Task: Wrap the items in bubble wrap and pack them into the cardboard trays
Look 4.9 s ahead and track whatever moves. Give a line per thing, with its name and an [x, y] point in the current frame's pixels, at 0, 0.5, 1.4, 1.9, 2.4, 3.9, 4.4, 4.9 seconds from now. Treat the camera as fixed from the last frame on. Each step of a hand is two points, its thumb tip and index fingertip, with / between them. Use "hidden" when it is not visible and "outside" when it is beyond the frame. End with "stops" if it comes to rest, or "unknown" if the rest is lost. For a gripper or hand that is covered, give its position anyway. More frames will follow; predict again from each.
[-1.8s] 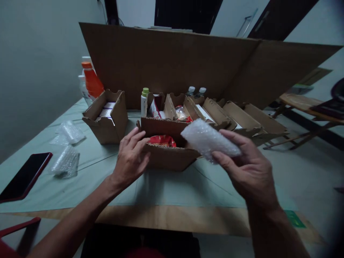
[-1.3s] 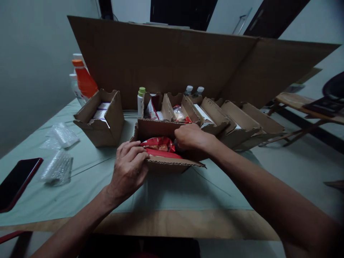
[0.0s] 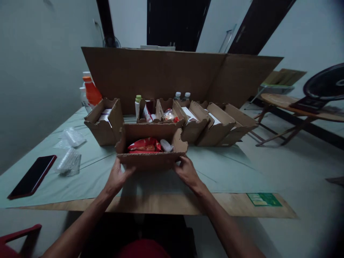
bubble-wrapped white bundle: [166, 145] [181, 146] [137, 144] [121, 134] [120, 132] [125, 113] stops
cardboard tray with red snack packets: [150, 150] [169, 151] [124, 158] [111, 150] [112, 146] [124, 120] stops
left hand: [134, 162]/[127, 151] [145, 162]/[137, 147] [116, 187]/[101, 170] [120, 190]/[99, 175] [124, 187]/[103, 172] unknown
right hand: [167, 157]/[168, 159] [182, 161]/[187, 165] [145, 156]/[144, 141] [134, 140]/[135, 125] [135, 140]/[133, 128] [140, 147]/[137, 145] [140, 147]/[136, 146] unknown

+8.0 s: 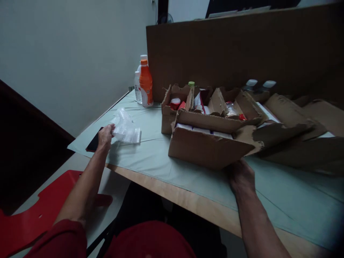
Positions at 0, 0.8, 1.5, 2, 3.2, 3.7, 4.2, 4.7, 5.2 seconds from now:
bubble wrap sheet: [124, 127] [127, 140] [184, 174] [187, 176] [188, 181] [208, 188] [185, 178] [179, 178] [181, 182]
left hand: [111, 126]/[115, 127] [126, 130]/[127, 132] [170, 196]/[167, 191] [155, 163]/[155, 154] [158, 183]/[162, 168] [190, 201]/[193, 186] [175, 175]/[175, 166] [170, 174]/[170, 156] [182, 191]/[178, 169]

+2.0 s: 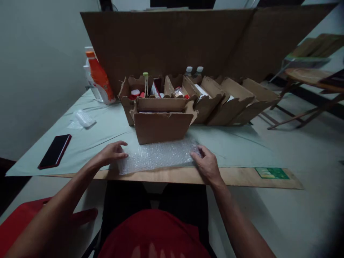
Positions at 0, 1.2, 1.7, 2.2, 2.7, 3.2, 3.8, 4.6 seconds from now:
bubble wrap sheet: [159, 156] [161, 159] [176, 158] [156, 156] [152, 158] [155, 161] [156, 160] [160, 154]
left hand: [127, 153]/[126, 146] [134, 170]/[135, 156] [163, 173]/[164, 161] [147, 157]/[146, 150] [143, 157]/[139, 141] [156, 169]/[150, 152] [147, 163]/[143, 149] [139, 155]/[143, 153]
right hand: [192, 152]/[194, 148] [195, 157]/[199, 152] [205, 152]/[207, 150] [159, 163]/[155, 156] [161, 159]/[157, 155] [157, 168]/[156, 153] [165, 155]/[166, 154] [175, 150]/[179, 135]

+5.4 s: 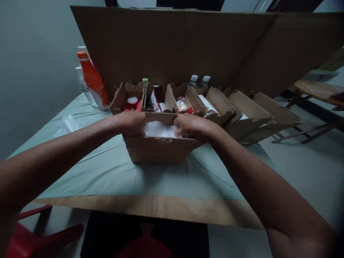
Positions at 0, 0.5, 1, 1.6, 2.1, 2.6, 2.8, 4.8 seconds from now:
cardboard tray with white and purple packs: [160, 142] [160, 142] [160, 142] [148, 145] [167, 143] [177, 139] [126, 149] [103, 110]
bubble wrap sheet: [160, 130] [168, 132] [161, 130] [148, 134] [162, 131] [167, 128] [125, 137] [103, 102]
left hand: [144, 136]/[140, 133] [160, 124]/[156, 119] [124, 148]/[109, 121] [126, 152]/[118, 137] [137, 155]/[124, 129] [142, 161]/[123, 123] [102, 166]/[83, 142] [121, 129]/[103, 121]
right hand: [180, 134]/[179, 134] [169, 123]/[174, 132] [204, 144]/[216, 123] [170, 151]/[173, 135] [195, 154]/[192, 145] [205, 154]/[203, 143] [154, 155]/[160, 138] unknown

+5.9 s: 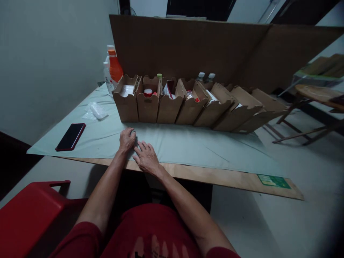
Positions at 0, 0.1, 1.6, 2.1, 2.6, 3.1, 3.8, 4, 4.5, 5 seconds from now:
left hand: [134, 132]/[136, 129] [134, 133]/[135, 129] [129, 119]/[121, 110] [137, 125]/[137, 118] [151, 126]/[152, 122] [136, 119]/[137, 118] [136, 119]/[137, 117] [137, 119]/[139, 118] [141, 121]/[142, 121] [140, 124]/[140, 124]
right hand: [133, 157]/[133, 148] [133, 157]/[134, 148] [135, 158]/[135, 148] [135, 158]/[136, 150] [136, 158]/[137, 150] [143, 154]/[140, 151] [165, 125]/[163, 121] [166, 125]/[162, 122] [166, 125]/[163, 123] [170, 157]/[166, 154]

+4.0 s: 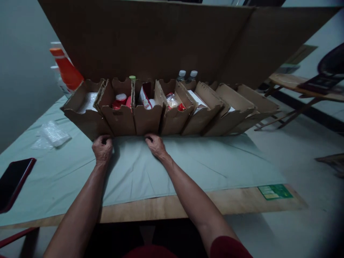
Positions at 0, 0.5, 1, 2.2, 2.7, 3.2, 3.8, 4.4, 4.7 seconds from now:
small bubble wrap roll: hidden hidden hidden hidden hidden hidden [192, 159] [175, 159] [177, 159]
left hand: [108, 139]/[110, 137] [112, 140]/[115, 139] [112, 145]/[113, 144] [180, 148]/[182, 150] [180, 148]/[181, 150] [180, 148]/[180, 150] [184, 162]/[195, 156] [172, 161]/[172, 155] [172, 162]/[174, 160]
right hand: [147, 139]/[142, 136] [147, 139]/[143, 137] [153, 191]/[149, 185] unknown

